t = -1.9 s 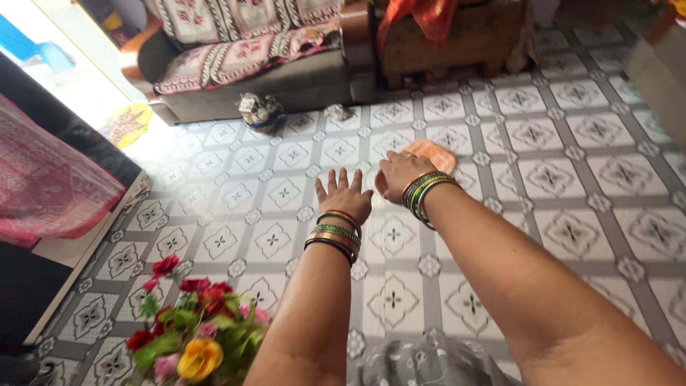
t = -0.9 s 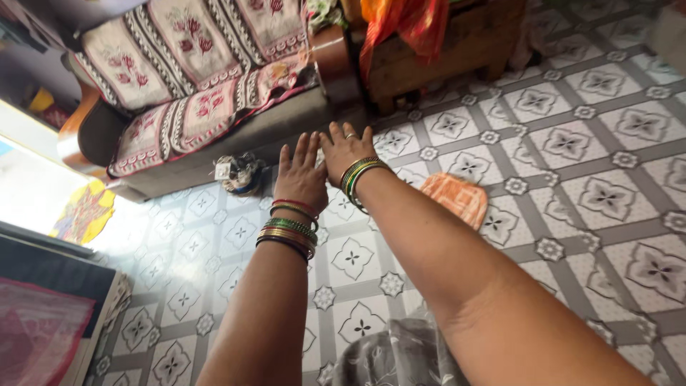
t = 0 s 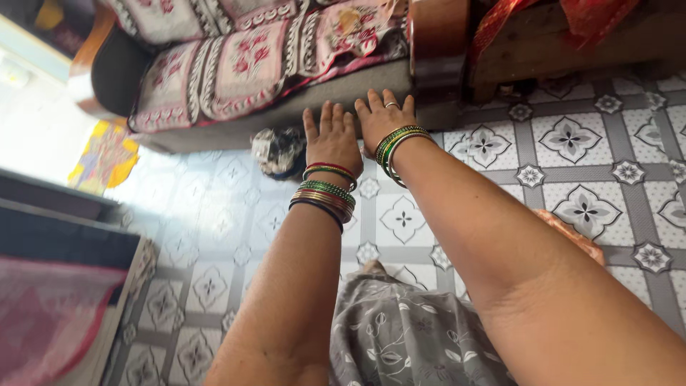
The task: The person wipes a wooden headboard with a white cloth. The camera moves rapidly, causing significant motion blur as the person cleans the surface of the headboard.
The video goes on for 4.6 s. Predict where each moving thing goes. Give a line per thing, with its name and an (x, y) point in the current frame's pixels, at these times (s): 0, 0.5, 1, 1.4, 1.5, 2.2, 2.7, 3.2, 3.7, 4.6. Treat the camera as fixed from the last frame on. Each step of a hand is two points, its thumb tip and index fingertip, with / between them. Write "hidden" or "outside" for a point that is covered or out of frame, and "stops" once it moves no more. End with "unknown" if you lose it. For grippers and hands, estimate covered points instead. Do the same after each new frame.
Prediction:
white and grey cloth: (397, 143) (397, 143) (397, 143) (397, 143) (397, 143) (388, 150) (393, 69) outside outside hidden
left hand: (351, 142)/(346, 110) (378, 159)/(366, 126) (388, 219)/(386, 191) (395, 250)/(402, 225) (395, 249)/(401, 225) (340, 240)/(357, 214) (389, 88)/(401, 78) (568, 36)/outside outside unknown
right hand: (368, 150)/(360, 102) (381, 169)/(387, 130) (393, 211)/(398, 192) (404, 249)/(408, 235) (403, 251)/(406, 245) (347, 237)/(363, 216) (356, 120)/(364, 89) (543, 14)/outside outside unknown

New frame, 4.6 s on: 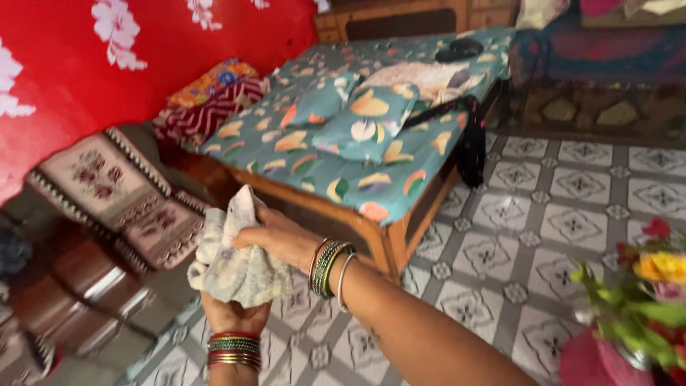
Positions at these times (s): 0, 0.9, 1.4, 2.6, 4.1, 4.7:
white and grey cloth: (238, 257) (317, 98) (364, 38) outside outside outside
left hand: (216, 263)/(237, 242) (304, 77)/(314, 72) (360, 38)/(369, 33) outside outside outside
right hand: (239, 243)/(234, 218) (308, 74)/(313, 60) (373, 42)/(364, 17) outside outside outside

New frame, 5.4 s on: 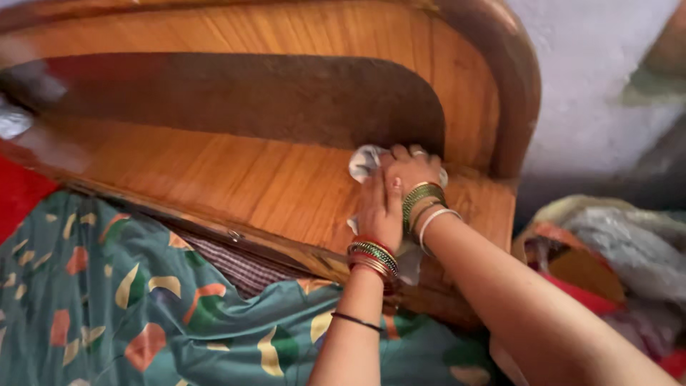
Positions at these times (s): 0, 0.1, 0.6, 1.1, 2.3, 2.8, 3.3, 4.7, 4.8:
white and grey cloth: (382, 177) (376, 174) (282, 165) (278, 201) (284, 232) (268, 227) (260, 218) (254, 227) (265, 227)
left hand: (395, 182)/(376, 166) (384, 195)/(365, 178) (292, 182)/(255, 179) (276, 213)/(251, 207) (283, 252)/(264, 227) (269, 243)/(250, 222) (260, 241)/(242, 218) (244, 230)/(226, 213) (257, 241)/(235, 226)
right hand: (385, 173)/(384, 158) (380, 187)/(381, 167) (276, 185)/(275, 159) (277, 218)/(267, 209) (288, 258)/(270, 229) (271, 249)/(252, 224) (260, 239)/(241, 220) (242, 235)/(229, 213) (261, 237)/(249, 214)

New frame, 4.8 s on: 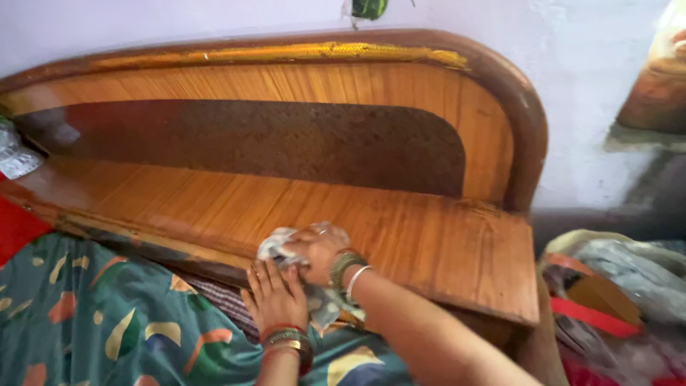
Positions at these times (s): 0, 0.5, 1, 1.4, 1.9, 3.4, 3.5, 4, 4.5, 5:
white and grey cloth: (300, 257) (319, 210) (238, 207) (280, 224) (372, 70) (319, 205) (303, 215) (230, 225) (204, 214) (211, 216)
left hand: (292, 271)/(269, 257) (289, 239)/(273, 227) (269, 238)/(249, 223) (288, 233)/(265, 221) (344, 205)/(308, 197) (304, 237)/(299, 224) (290, 256)/(283, 241) (206, 312)/(184, 296) (197, 214)/(185, 207) (202, 222)/(192, 211)
right hand: (297, 266)/(285, 244) (303, 218)/(315, 197) (242, 221)/(232, 204) (283, 227)/(271, 220) (376, 101)/(353, 66) (308, 239)/(304, 225) (295, 261)/(290, 240) (225, 267)/(214, 246) (200, 240)/(195, 222) (200, 229)/(200, 214)

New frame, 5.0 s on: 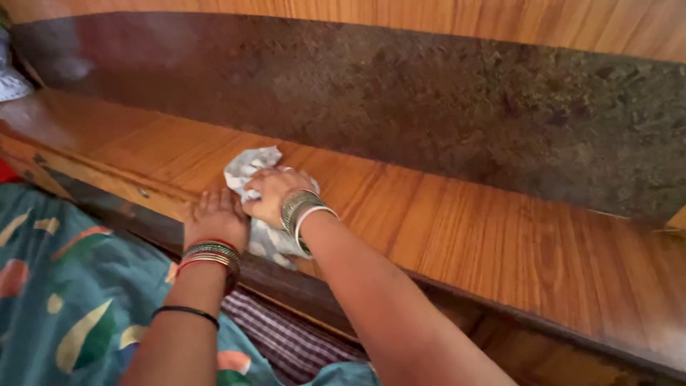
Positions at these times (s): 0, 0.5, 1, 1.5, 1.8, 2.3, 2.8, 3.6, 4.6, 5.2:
white and grey cloth: (262, 191) (247, 180) (256, 162) (236, 158) (235, 157) (236, 154) (232, 143) (195, 133) (144, 131) (158, 153)
left hand: (238, 197)/(224, 181) (238, 208)/(230, 208) (243, 186)/(216, 175) (232, 178)/(201, 165) (224, 173)/(198, 160) (221, 171)/(190, 162) (214, 154)/(182, 147) (171, 166)/(141, 161) (145, 172)/(118, 186) (166, 170)/(142, 154)
right hand: (246, 205)/(245, 185) (238, 195)/(233, 181) (249, 173)/(256, 164) (233, 167)/(232, 153) (230, 159)/(246, 146) (238, 169)/(235, 154) (228, 166)/(230, 150) (187, 164)/(184, 152) (147, 145)/(141, 140) (168, 175)/(168, 172)

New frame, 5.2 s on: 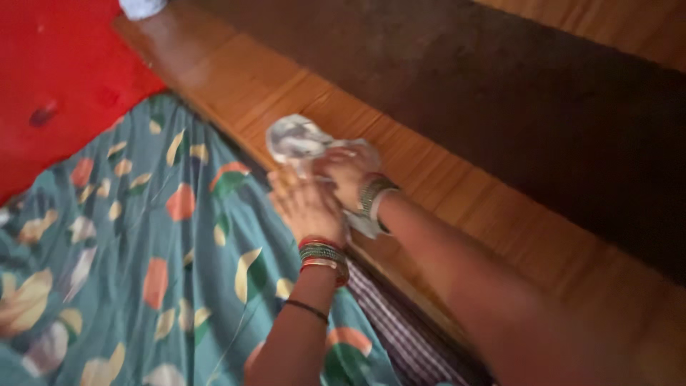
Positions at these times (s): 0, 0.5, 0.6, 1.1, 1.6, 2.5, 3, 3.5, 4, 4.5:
white and grey cloth: (311, 155) (305, 146) (295, 129) (297, 86) (370, 119) (257, 132) (399, 163) (495, 178) (497, 172) (507, 119)
left hand: (322, 186)/(299, 164) (355, 172)/(325, 145) (340, 151)/(313, 128) (314, 106)/(302, 90) (323, 158)/(295, 157) (302, 185)/(283, 185) (340, 156)/(301, 138) (396, 191)/(353, 175) (411, 192)/(354, 174) (411, 191)/(371, 166)
right hand: (320, 186)/(318, 175) (320, 185)/(313, 163) (310, 161)/(304, 140) (301, 113)/(299, 101) (356, 150)/(366, 120) (265, 150)/(255, 132) (396, 187)/(402, 161) (478, 214)/(465, 181) (476, 181)/(468, 149) (489, 152)/(484, 123)

